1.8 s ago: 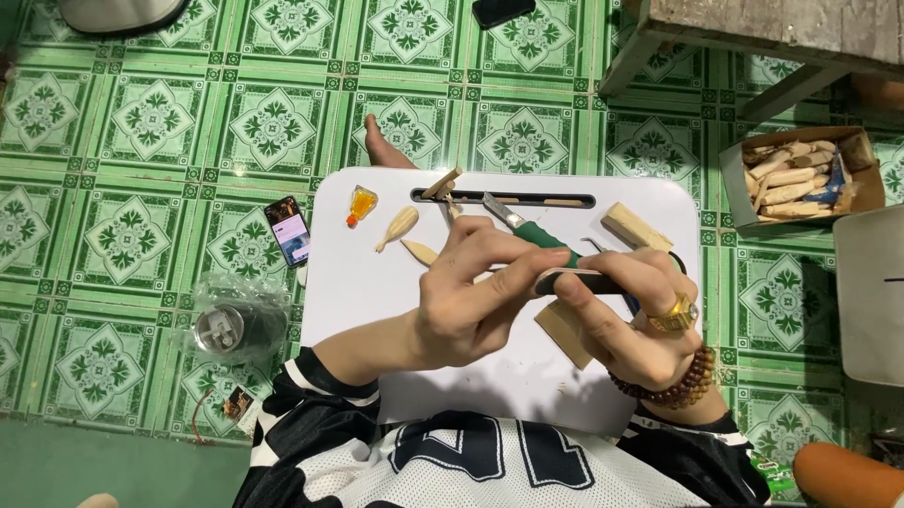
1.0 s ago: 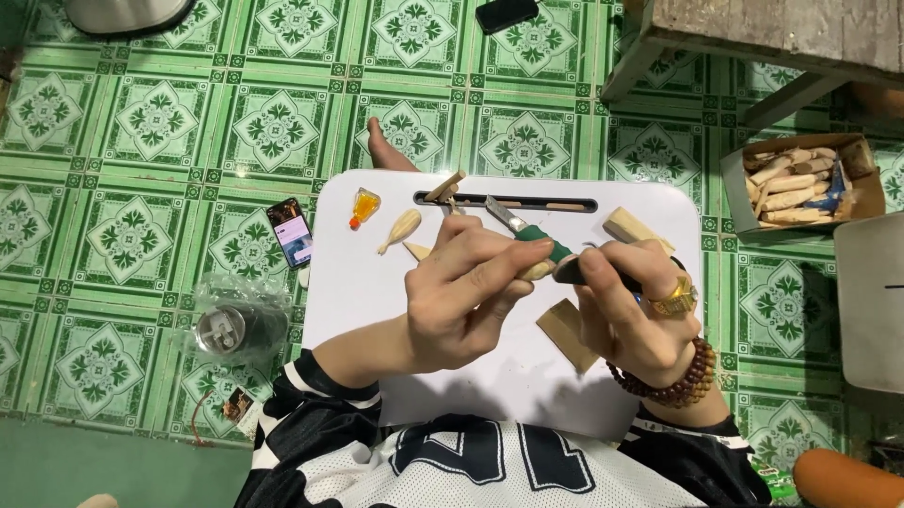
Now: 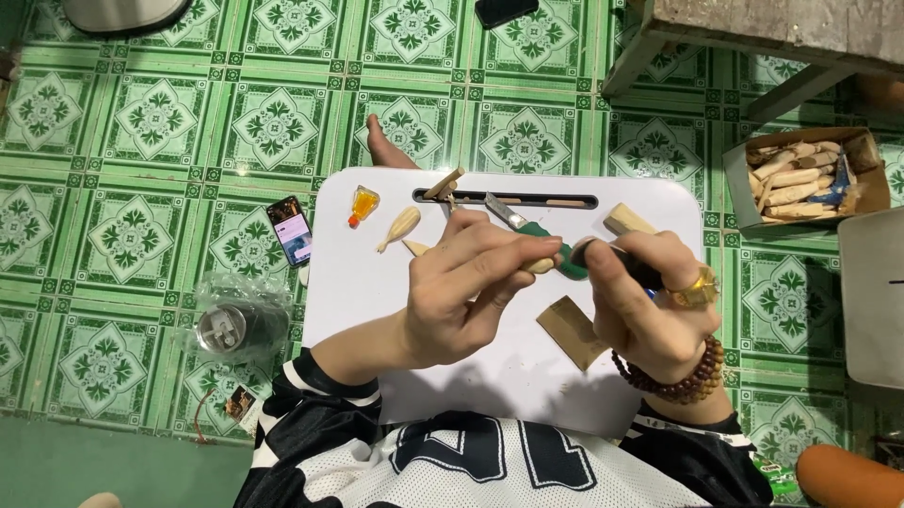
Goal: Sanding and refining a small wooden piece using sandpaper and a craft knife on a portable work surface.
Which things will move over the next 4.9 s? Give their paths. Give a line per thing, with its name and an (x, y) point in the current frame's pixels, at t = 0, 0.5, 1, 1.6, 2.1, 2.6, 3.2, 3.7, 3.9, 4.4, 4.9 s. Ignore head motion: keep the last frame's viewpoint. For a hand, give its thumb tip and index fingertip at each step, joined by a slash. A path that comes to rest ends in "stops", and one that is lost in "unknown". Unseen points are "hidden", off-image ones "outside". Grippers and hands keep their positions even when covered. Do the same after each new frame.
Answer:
small carved wooden piece: (537, 265) (522, 279) (517, 283) (538, 270) (541, 267) (535, 266) (530, 267) (534, 267) (521, 263) (536, 263) (530, 265)
dark gray sanding file: (629, 265) (595, 289) (602, 289) (607, 277) (617, 275) (612, 277) (608, 277) (605, 276) (599, 277) (608, 279) (623, 267)
left hand: (530, 271)/(553, 240) (539, 275)/(550, 255) (537, 279)/(545, 263) (557, 273)/(558, 261) (549, 269)/(552, 260) (544, 264)/(540, 254) (541, 268)/(536, 255) (544, 271)/(545, 259) (536, 263)/(529, 249) (542, 270)/(539, 264) (532, 270)/(533, 265)
right hand: (600, 262)/(573, 243) (567, 299)/(552, 272) (565, 300)/(547, 274) (592, 279)/(577, 259) (589, 273)/(577, 258) (582, 271)/(575, 262) (578, 271)/(573, 261) (577, 267)/(571, 260) (568, 271)/(562, 264) (572, 270)/(567, 263) (593, 267)/(567, 248)

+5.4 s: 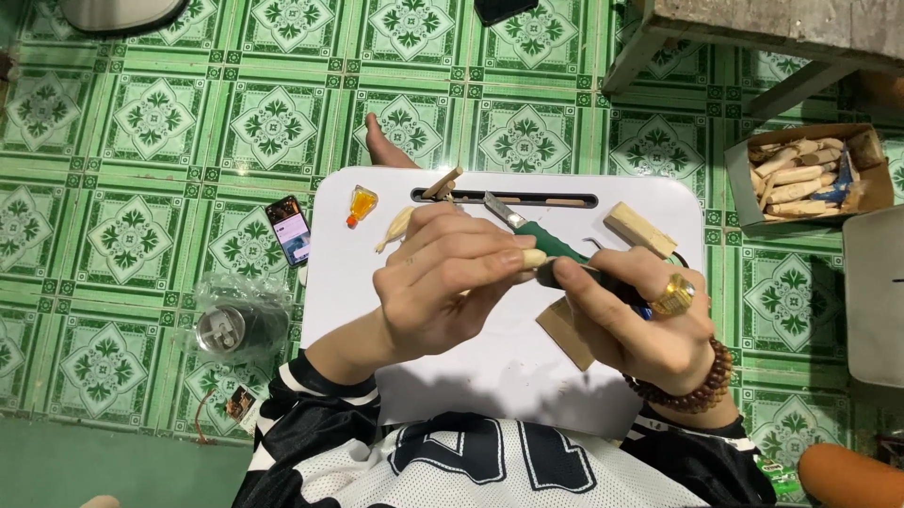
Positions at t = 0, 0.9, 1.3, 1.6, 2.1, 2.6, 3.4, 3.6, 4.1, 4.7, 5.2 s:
small carved wooden piece: (525, 260) (488, 226) (451, 217) (428, 209) (437, 213) (447, 186) (541, 176) (535, 183) (550, 200) (554, 208) (547, 208)
dark gray sanding file: hidden (515, 244) (502, 262) (537, 265) stops
metal precision craft knife: hidden hidden hidden (641, 317) (641, 317) (641, 317) (635, 298) (680, 261) (607, 239) (598, 235) (588, 230)
left hand: (532, 265)/(529, 257) (487, 233)/(488, 215) (459, 234)/(452, 196) (447, 218)/(443, 185) (447, 226)/(439, 191) (462, 197)/(451, 162) (545, 199)/(566, 154) (530, 199)/(566, 166) (545, 221)/(588, 174) (568, 231)/(585, 186) (571, 224)/(576, 191)
right hand: (583, 276)/(553, 264) (522, 226)/(509, 211) (501, 261)/(491, 242) (625, 262)/(626, 239) (638, 280)/(648, 269) (630, 311)/(650, 288) (627, 271)/(628, 262) (665, 255)/(674, 230) (588, 237)/(602, 215) (585, 236)/(597, 212) (577, 231)/(589, 219)

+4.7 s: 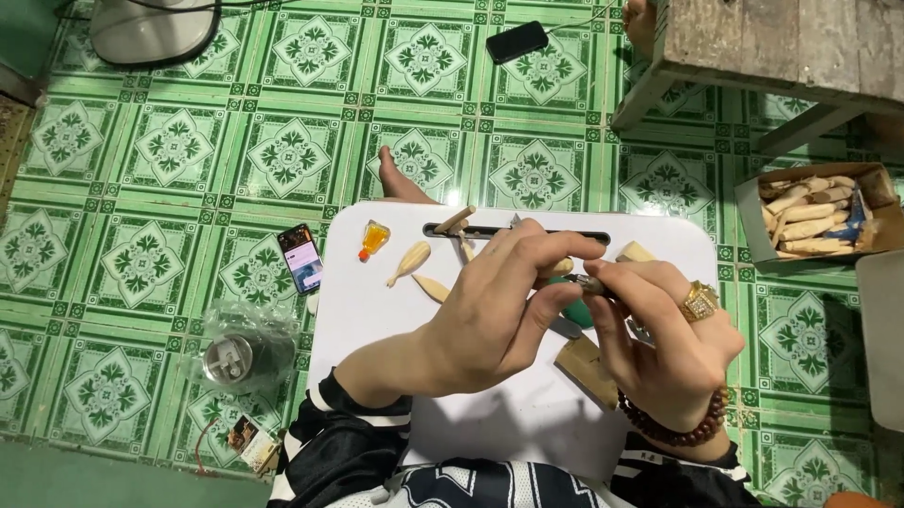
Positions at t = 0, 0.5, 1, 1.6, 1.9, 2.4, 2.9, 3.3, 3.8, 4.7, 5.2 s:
small carved wooden piece: (559, 265) (553, 265) (548, 264) (549, 260) (548, 260) (546, 259) (542, 264) (542, 259) (529, 240) (552, 247) (551, 250)
metal precision craft knife: (602, 292) (592, 286) (588, 284) (586, 283) (586, 283) (585, 281) (579, 279) (583, 281) (602, 274) (591, 273) (590, 276)
left hand: (573, 288)/(589, 246) (576, 281)/(580, 249) (573, 275)/(567, 248) (577, 280)/(570, 241) (575, 280)/(571, 243) (573, 275)/(564, 242) (573, 277)/(556, 250) (567, 284)/(568, 247) (550, 257)/(569, 195) (562, 265)/(588, 217) (566, 274)/(578, 235)
right hand: (589, 286)/(600, 266) (582, 281)/(594, 271) (578, 274)/(587, 264) (570, 278)/(582, 265) (570, 280)/(582, 267) (571, 277)/(583, 264) (575, 271)/(582, 262) (571, 278)/(582, 266) (584, 267)/(597, 251) (580, 266)/(587, 248) (577, 268)/(586, 249)

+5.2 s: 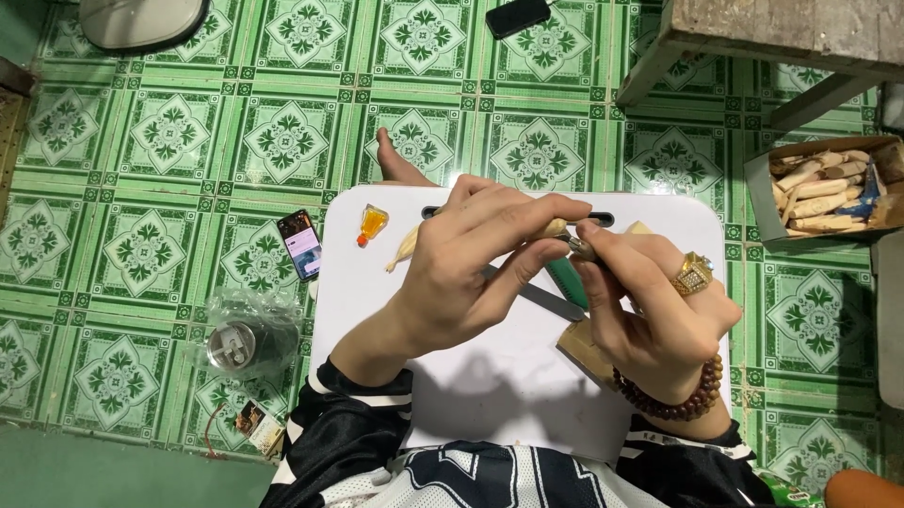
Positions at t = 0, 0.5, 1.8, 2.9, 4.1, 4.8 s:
small carved wooden piece: (551, 227) (549, 239) (550, 240) (554, 249) stops
right hand: (579, 247)/(589, 226) (582, 255)/(591, 236) (581, 255)/(588, 236) (596, 255)/(596, 242) stops

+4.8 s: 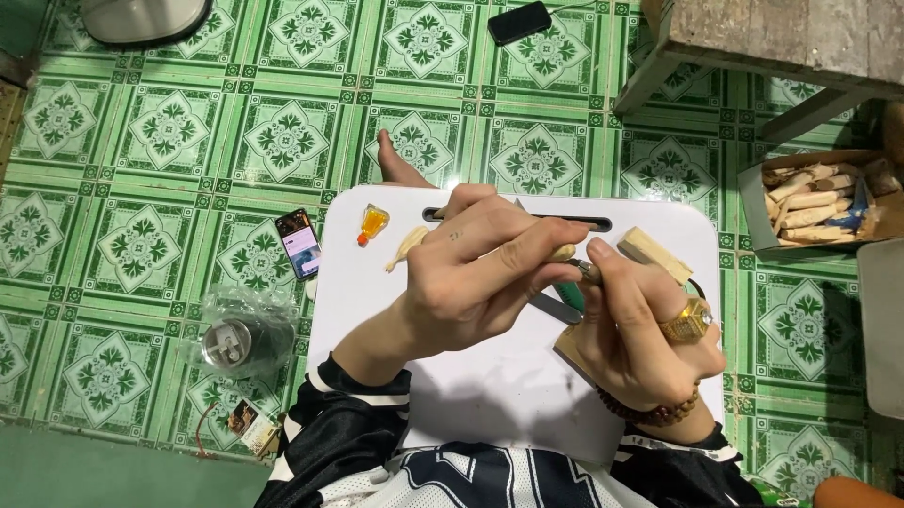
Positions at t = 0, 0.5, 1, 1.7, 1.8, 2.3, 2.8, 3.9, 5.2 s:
metal precision craft knife: (596, 277) (599, 272) (603, 275) (600, 272) (600, 274) (614, 280) (610, 284) (615, 270) (604, 262)
left hand: (578, 267)/(582, 224) (580, 271)/(583, 208) (582, 271)/(594, 234) (579, 268)/(589, 224) (578, 268)/(589, 226) (569, 268)/(589, 226) (582, 284)/(585, 244) (584, 271)/(596, 223) (583, 256)/(586, 216)
right hand: (597, 262)/(595, 244) (600, 259)/(599, 243) (606, 262)/(608, 246) (599, 259)/(603, 240) (597, 260)/(602, 241) (605, 266)/(609, 248) (602, 271)/(604, 248) (607, 253)/(611, 236) (599, 244)/(602, 229)

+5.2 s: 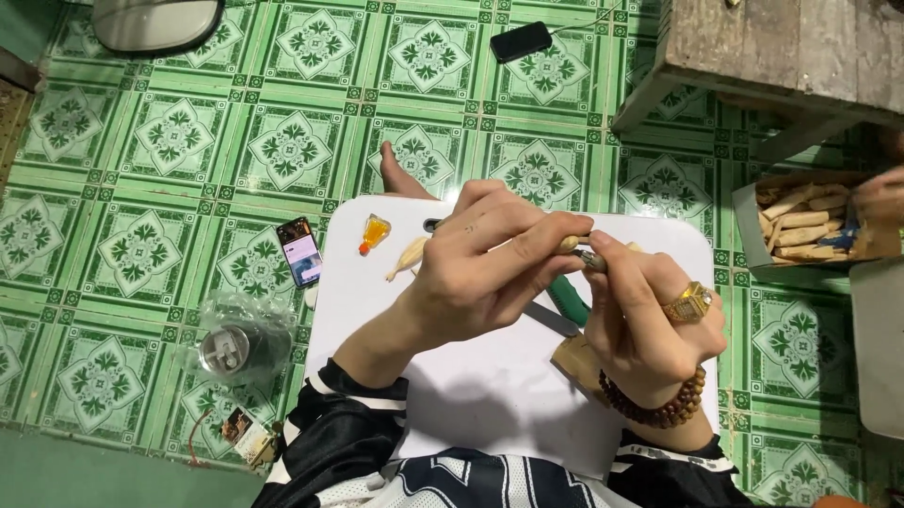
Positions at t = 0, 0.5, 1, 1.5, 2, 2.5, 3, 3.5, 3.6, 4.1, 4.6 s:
small carved wooden piece: (566, 246) (574, 243) (563, 249) (560, 260) (569, 256) (567, 254) (558, 252) (556, 252) (557, 250) (554, 245) (502, 211)
metal precision craft knife: (600, 267) (602, 260) (609, 266) (614, 279) (613, 277) (602, 278) (597, 274) (595, 273) (595, 271) (594, 268) (602, 255)
left hand: (580, 260)/(583, 222) (583, 254)/(590, 210) (585, 279)/(584, 224) (585, 282)/(583, 239) (576, 279)/(591, 229) (576, 278)/(587, 234) (580, 282)/(592, 238) (578, 276)/(591, 240) (581, 275)/(590, 238) (581, 275)/(589, 229) (532, 231)/(534, 190)
right hand: (596, 250)/(599, 235) (600, 250)/(607, 232) (600, 256)/(605, 236) (603, 270)/(611, 246) (605, 265)/(611, 243) (589, 268)/(600, 246) (593, 263)/(600, 247) (594, 259)/(593, 245) (593, 256)/(594, 242) (592, 257)/(593, 240) (591, 258)/(581, 228)

